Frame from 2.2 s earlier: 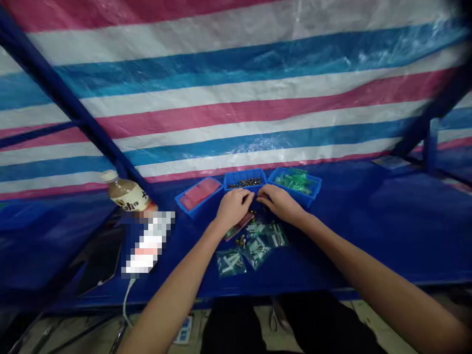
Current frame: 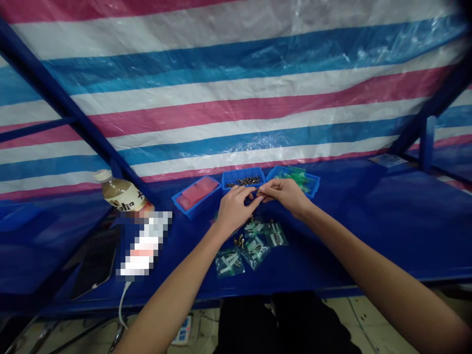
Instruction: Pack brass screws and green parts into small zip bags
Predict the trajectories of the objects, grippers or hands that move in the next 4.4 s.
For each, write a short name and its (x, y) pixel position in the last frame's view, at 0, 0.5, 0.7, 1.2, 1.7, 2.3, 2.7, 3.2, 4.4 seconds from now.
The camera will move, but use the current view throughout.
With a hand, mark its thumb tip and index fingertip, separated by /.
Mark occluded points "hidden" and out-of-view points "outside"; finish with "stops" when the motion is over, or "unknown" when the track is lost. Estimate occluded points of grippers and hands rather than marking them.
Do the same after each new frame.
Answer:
left hand: (261, 197)/(259, 192) (258, 195)/(259, 193) (256, 195)/(256, 191) (239, 185)/(239, 181) (240, 184)/(240, 178) (256, 192)/(255, 201) (255, 193)/(256, 189) (249, 184)/(250, 186) (238, 183)/(240, 176)
right hand: (260, 189)/(262, 193) (260, 184)/(259, 197) (259, 187)/(258, 199) (258, 191)/(256, 198) (256, 211)/(255, 210) (257, 196)/(254, 196) (257, 198)/(252, 184) (257, 196)/(252, 182) (255, 201)/(255, 201)

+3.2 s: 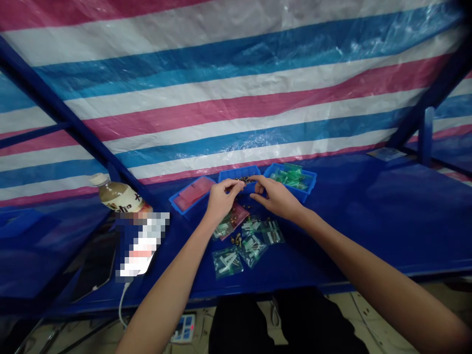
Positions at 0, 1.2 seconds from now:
left hand: (244, 183)/(246, 185) (233, 182)/(235, 176)
right hand: (253, 195)/(247, 181) (251, 200)/(251, 200)

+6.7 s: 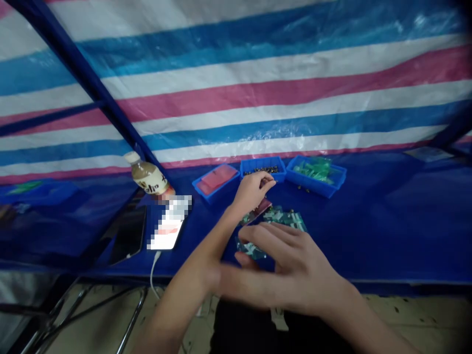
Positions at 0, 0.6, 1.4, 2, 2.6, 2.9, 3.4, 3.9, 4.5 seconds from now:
left hand: (275, 180)/(275, 181) (269, 171)/(271, 169) (272, 172)/(271, 173) (253, 166)/(254, 158) (264, 175)/(269, 175) (272, 178)/(272, 178) (273, 175)/(272, 175) (270, 177)/(269, 178) (254, 171)/(258, 167)
right hand: (249, 242)/(228, 240) (277, 165)/(275, 171) (273, 175)/(273, 177) (269, 195)/(263, 194) (273, 181)/(272, 179) (272, 179)/(270, 177) (276, 170)/(275, 179) (275, 176)/(273, 179) (281, 168)/(275, 165)

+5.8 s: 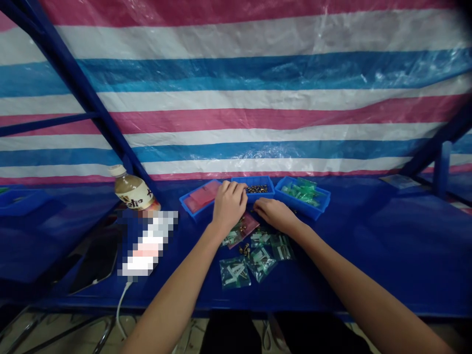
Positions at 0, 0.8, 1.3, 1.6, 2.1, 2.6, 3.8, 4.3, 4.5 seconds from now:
left hand: (245, 192)/(248, 189) (255, 195)/(255, 195) (259, 196)/(261, 194) (260, 197)/(263, 191) (238, 188)/(243, 180) (236, 186)/(240, 180) (260, 198)/(261, 195) (260, 197)/(261, 191) (252, 193)/(252, 184)
right hand: (257, 210)/(255, 211) (261, 200)/(259, 198) (263, 196)/(262, 195) (265, 194)/(263, 200) (259, 201)/(250, 196) (257, 208)/(256, 211) (264, 193)/(263, 195) (266, 194)/(264, 199) (271, 191)/(270, 194)

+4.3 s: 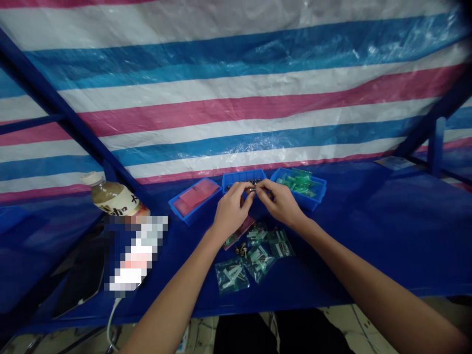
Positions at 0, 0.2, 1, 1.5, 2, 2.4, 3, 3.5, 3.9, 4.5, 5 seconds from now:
small green zip bag of parts: (257, 234) (257, 234) (256, 235) (261, 227) (259, 200) (256, 190) (253, 190) (311, 181) (311, 183) hidden hidden
small green zip bag of parts: (280, 243) (280, 243) (280, 243) (280, 243) (280, 243) (280, 243) (280, 243) (280, 243) (280, 243) (286, 242) (268, 222)
left hand: (252, 193)/(253, 186) (243, 189)/(243, 179) (242, 187)/(242, 183) (242, 188)/(243, 185) (255, 190)/(255, 198) (257, 191)/(254, 196) (252, 195)/(251, 190) (240, 188)/(240, 178) (240, 187)/(243, 181) (247, 191)/(255, 189) (246, 191)/(253, 186)
right hand: (259, 189)/(257, 194) (264, 185)/(264, 188) (259, 233)/(261, 222) (268, 230)/(263, 222) (264, 191)/(273, 203) (258, 193)/(264, 198) (261, 184)/(260, 185) (316, 176)/(310, 174) (328, 178)/(319, 183) (289, 240)/(292, 227) (267, 224)/(275, 215)

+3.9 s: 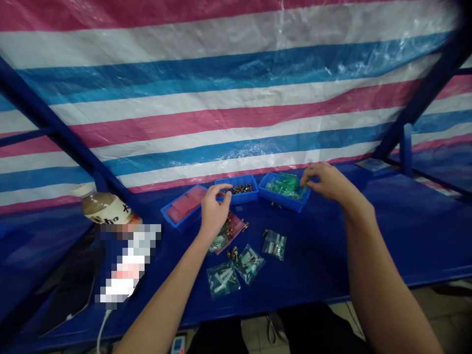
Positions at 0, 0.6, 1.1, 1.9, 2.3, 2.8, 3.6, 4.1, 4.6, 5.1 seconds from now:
small green zip bag of parts: (274, 244) (275, 244) (258, 226) (246, 196) (244, 198) (242, 193) (247, 197) (248, 197) stops
left hand: (230, 193)/(233, 187) (236, 197)/(245, 194) (236, 197)/(242, 192) (249, 202)/(249, 203) (240, 201)/(242, 190) (241, 193)/(243, 198) (248, 199)/(248, 202) (245, 199)/(247, 204) (250, 202)/(250, 200) (246, 199)/(248, 200)
right hand: (311, 182)/(304, 187) (277, 242)/(280, 230) (257, 227)/(265, 219) (250, 199)/(252, 199) (254, 197)/(246, 195) (255, 192)/(246, 192) (250, 195)/(250, 201) (251, 193)/(252, 199) (249, 200)/(249, 201) (252, 196)/(253, 199)

